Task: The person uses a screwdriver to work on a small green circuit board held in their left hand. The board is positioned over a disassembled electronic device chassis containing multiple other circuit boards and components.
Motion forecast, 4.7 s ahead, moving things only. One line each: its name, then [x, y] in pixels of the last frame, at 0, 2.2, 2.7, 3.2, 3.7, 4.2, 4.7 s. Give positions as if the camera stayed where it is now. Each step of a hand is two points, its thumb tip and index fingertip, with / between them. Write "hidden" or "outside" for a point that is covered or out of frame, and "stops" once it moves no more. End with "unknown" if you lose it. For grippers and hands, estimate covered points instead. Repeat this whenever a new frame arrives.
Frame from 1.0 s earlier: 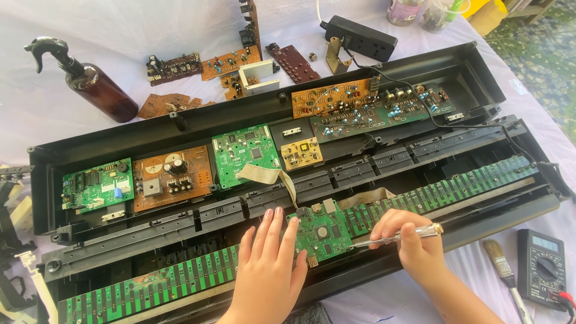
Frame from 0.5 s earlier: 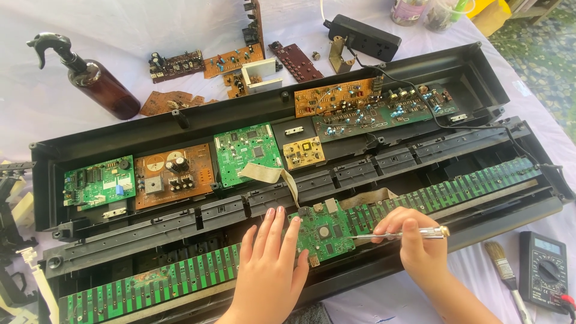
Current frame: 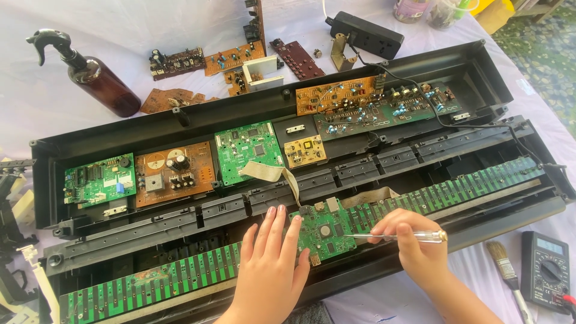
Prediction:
clear-handled tester screwdriver: [396, 237] hidden hidden hidden [368, 215] [361, 221] [361, 216]
left hand: [305, 250]/[299, 219] [298, 254]/[296, 226] [301, 252]/[296, 227] [300, 252]/[293, 228] [299, 252]/[295, 224] [292, 262]/[296, 244] outside

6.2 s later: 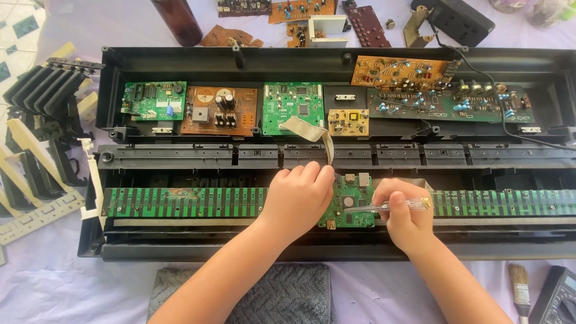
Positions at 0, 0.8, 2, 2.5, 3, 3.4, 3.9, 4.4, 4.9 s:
left hand: [324, 182]/[320, 185] [335, 180]/[323, 184] [336, 179]/[321, 185] [325, 177]/[319, 184] stops
right hand: [395, 189]/[374, 207] [395, 181]/[374, 202] [391, 186]/[372, 205] [394, 187]/[373, 203] [395, 189]/[372, 201] [399, 183]/[375, 202] stops

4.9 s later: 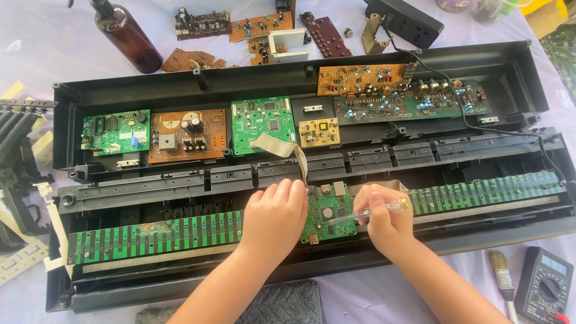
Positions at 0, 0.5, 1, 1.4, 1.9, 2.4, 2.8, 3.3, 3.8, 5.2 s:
clear-handled tester screwdriver: [365, 213] [371, 214] [362, 209] [364, 210] [367, 217] [368, 222] [365, 218] [362, 220] [363, 214] [353, 215]
right hand: [375, 191]/[359, 215] [385, 194]/[362, 215] [367, 196]/[355, 209] [362, 193]/[356, 209] [340, 204]/[350, 221] [339, 205]/[351, 227] [340, 202]/[349, 222] [334, 208]/[341, 224] [333, 204]/[340, 216] [331, 204]/[336, 214]

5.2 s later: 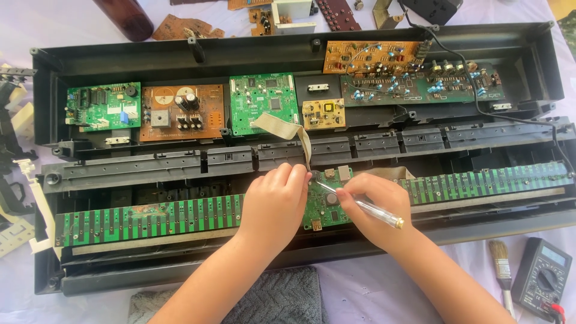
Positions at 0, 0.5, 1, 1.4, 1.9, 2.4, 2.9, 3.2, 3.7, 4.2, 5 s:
clear-handled tester screwdriver: [360, 203] [364, 198] [371, 201] [362, 208] [340, 220] [339, 222] [334, 224] [336, 222] [343, 229] [357, 219] [359, 219]
left hand: [310, 177]/[301, 179] [315, 181]/[303, 178] [322, 191]/[304, 176] [323, 192]/[304, 176] [321, 193]/[304, 176] [311, 189]/[304, 177] stops
right hand: [336, 191]/[342, 202] [346, 182]/[349, 199] [353, 182]/[354, 201] [342, 195]/[344, 205] [324, 208]/[329, 212] [324, 211]/[329, 213] [319, 213]/[321, 210] [321, 209]/[325, 209] [328, 213]/[335, 218] [338, 205]/[338, 215] [340, 201]/[343, 215]

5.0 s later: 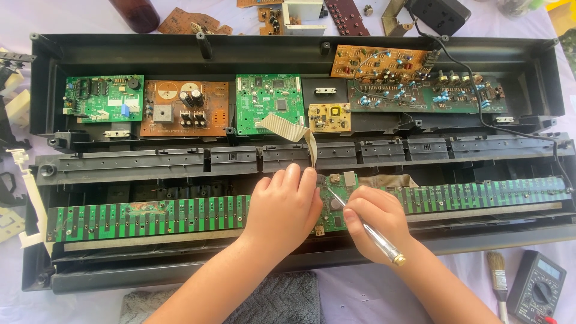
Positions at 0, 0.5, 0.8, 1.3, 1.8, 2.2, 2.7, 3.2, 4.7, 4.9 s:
clear-handled tester screwdriver: [364, 226] [367, 218] [373, 216] [392, 220] [401, 207] [403, 209] [410, 206] [403, 211] [400, 217] [405, 215]
right hand: [346, 207]/[347, 221] [352, 199]/[350, 218] [359, 195]/[356, 217] [378, 195]/[368, 221] [393, 181]/[378, 209] [394, 181]/[377, 210] [406, 180]/[383, 203] [392, 184]/[374, 212] [387, 190]/[381, 228] [393, 187]/[385, 224]

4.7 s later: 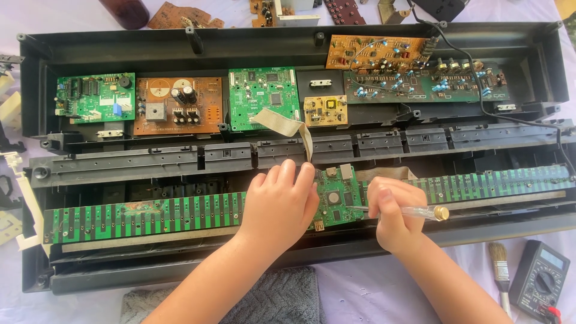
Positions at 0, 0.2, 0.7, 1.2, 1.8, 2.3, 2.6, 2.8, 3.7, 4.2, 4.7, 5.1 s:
clear-handled tester screwdriver: [398, 211] [403, 208] [401, 204] [401, 215] [403, 215] [399, 214] [394, 218] [393, 219] [388, 214] [387, 218] [386, 221] [392, 217]
right hand: [383, 184]/[378, 222] [390, 180]/[382, 218] [395, 178]/[377, 211] [387, 190]/[379, 224] [388, 189]/[383, 223] [379, 192]/[376, 226] [372, 200]/[372, 232] [370, 202]/[370, 233] [370, 189]/[363, 223] [370, 198]/[367, 228] [366, 202]/[367, 233] [375, 196]/[371, 229]

